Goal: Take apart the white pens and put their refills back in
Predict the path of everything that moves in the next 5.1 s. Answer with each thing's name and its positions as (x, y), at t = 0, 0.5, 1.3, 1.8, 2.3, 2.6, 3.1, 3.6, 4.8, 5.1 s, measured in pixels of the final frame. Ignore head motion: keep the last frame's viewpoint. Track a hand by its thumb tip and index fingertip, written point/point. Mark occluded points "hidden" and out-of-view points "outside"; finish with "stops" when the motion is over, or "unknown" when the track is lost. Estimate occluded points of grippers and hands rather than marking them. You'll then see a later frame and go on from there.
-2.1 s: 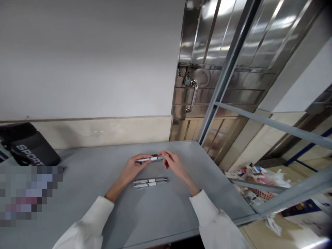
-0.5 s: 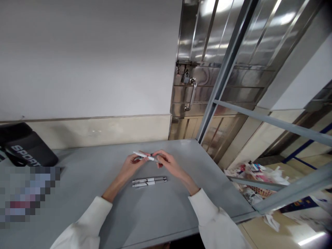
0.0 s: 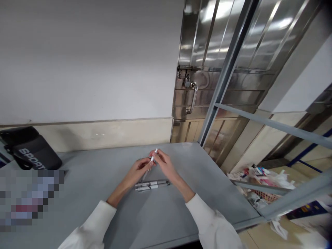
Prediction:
white pen: (153, 158) (167, 155) (168, 154) (170, 153) (171, 152) (171, 153) (172, 151) (173, 152) (151, 158) (151, 163)
left hand: (153, 162)/(155, 167) (140, 155)/(147, 159) (140, 162)/(141, 170) (141, 163)/(142, 170) (143, 164)/(144, 171) (143, 164)/(144, 171) (143, 164)/(144, 171) (143, 164)/(145, 171) (141, 158)/(141, 160) (142, 165)/(142, 166)
right hand: (154, 152)/(151, 156) (176, 140)/(175, 147) (178, 141)/(177, 146) (180, 141)/(177, 144) (180, 142)/(178, 143) (179, 142)/(178, 143) (182, 141)/(181, 143) (183, 142)/(181, 146) (162, 153)/(159, 156) (161, 161)/(160, 164)

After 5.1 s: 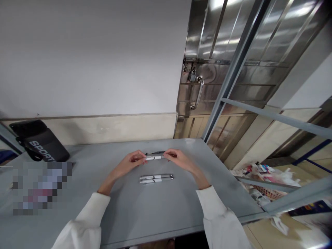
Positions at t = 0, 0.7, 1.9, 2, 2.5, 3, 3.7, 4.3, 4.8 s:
white pen: (156, 158) (155, 174) stops
white pen: (156, 157) (156, 157) (155, 152) (155, 148) (156, 152) (155, 153) (156, 154) (154, 152) (150, 152)
grey pen grip section: hidden hidden hidden hidden hidden hidden hidden (167, 150) (174, 149)
left hand: (146, 159)/(146, 160) (144, 173)/(145, 173) (147, 150)/(152, 150) (152, 150)/(154, 148) (150, 151)/(151, 158) (151, 154)/(154, 153) (152, 155)/(154, 153) (150, 152)/(152, 154) (149, 153)/(150, 151)
right hand: (165, 156)/(164, 158) (164, 169)/(165, 173) (164, 152)/(162, 154) (164, 149)/(162, 153) (164, 151)/(161, 154) (160, 154)/(160, 152) (162, 153)/(160, 153) (163, 152)/(162, 150) (169, 146)/(167, 147)

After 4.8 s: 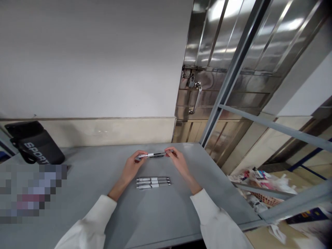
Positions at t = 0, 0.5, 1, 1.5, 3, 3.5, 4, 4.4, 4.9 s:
thin black pen refill: (159, 154) (158, 154) (162, 145) (161, 146) (163, 148) (163, 149) (163, 149) (159, 152) (159, 154)
right hand: (167, 150)/(165, 151) (164, 152)/(162, 156) (172, 147)/(170, 148) (172, 147)/(170, 146) (176, 146)/(174, 155) (174, 146)/(173, 155) (171, 149)/(169, 149) (167, 151)/(167, 153) (169, 149)/(164, 156)

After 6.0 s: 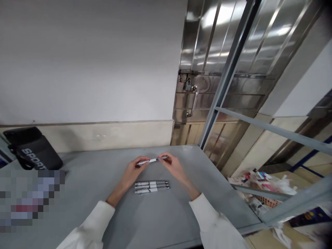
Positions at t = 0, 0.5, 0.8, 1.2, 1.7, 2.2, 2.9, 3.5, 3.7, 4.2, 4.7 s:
white pen: (150, 161) (152, 162) (152, 162) (152, 161) (152, 162) (152, 162) (146, 156) (150, 160) (157, 155) (166, 156) (168, 155)
left hand: (148, 162)/(150, 160) (150, 163)/(152, 161) (150, 163)/(152, 161) (149, 163)/(151, 160) (150, 163)/(151, 161) (149, 163)/(151, 161) (146, 158)/(147, 156) (147, 160)/(149, 159) (139, 156)/(143, 156) (137, 162)/(141, 163) (138, 164)/(142, 165)
right hand: (161, 159)/(159, 158) (162, 156)/(160, 156) (163, 155)/(161, 160) (163, 156)/(160, 158) (162, 157)/(159, 158) (161, 158)/(159, 160) (154, 154)/(151, 153) (156, 151)/(152, 155) (167, 145)/(164, 148) (177, 145)/(177, 151) (179, 145)/(178, 149)

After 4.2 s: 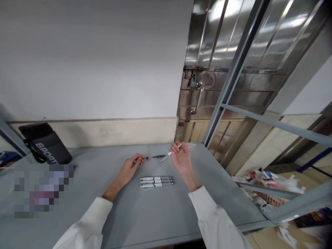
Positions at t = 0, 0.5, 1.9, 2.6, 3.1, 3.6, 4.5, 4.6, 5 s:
white pen: (171, 153) (172, 152) (175, 151) (175, 151) (176, 151) (176, 150) (153, 159) (154, 157) (155, 171)
left hand: (142, 158)/(146, 159) (143, 160)/(147, 161) (145, 161)/(148, 163) (145, 161)/(148, 163) (145, 161)/(148, 163) (145, 161)/(148, 163) (147, 159)/(147, 160) (144, 157)/(144, 158) (144, 172)/(145, 172)
right hand: (182, 142)/(181, 147) (183, 142)/(182, 146) (187, 141)/(185, 142) (187, 141)/(186, 143) (187, 142)/(186, 144) (188, 140)/(184, 142) (159, 157)/(156, 158) (162, 154)/(160, 156) (163, 170)/(161, 172)

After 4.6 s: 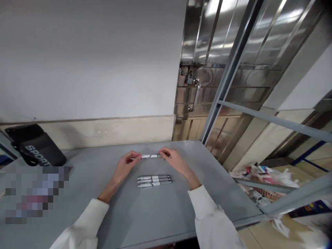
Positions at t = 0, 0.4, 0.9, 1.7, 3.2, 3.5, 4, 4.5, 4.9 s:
white pen: (151, 156) (153, 170) (154, 174) stops
left hand: (141, 156)/(142, 157) (141, 172)/(143, 172) (141, 168)/(143, 170) (150, 160)/(150, 160) (149, 157)/(153, 159) (150, 157)/(154, 157) (150, 157)/(154, 158) (150, 156)/(154, 160) (150, 156)/(155, 156)
right hand: (160, 153)/(158, 155) (160, 169)/(159, 171) (160, 168)/(161, 172) (160, 160)/(158, 157) (157, 159)/(156, 155) (158, 158)/(157, 157) (159, 156)/(157, 155) (160, 156)/(158, 155) (161, 154)/(160, 153)

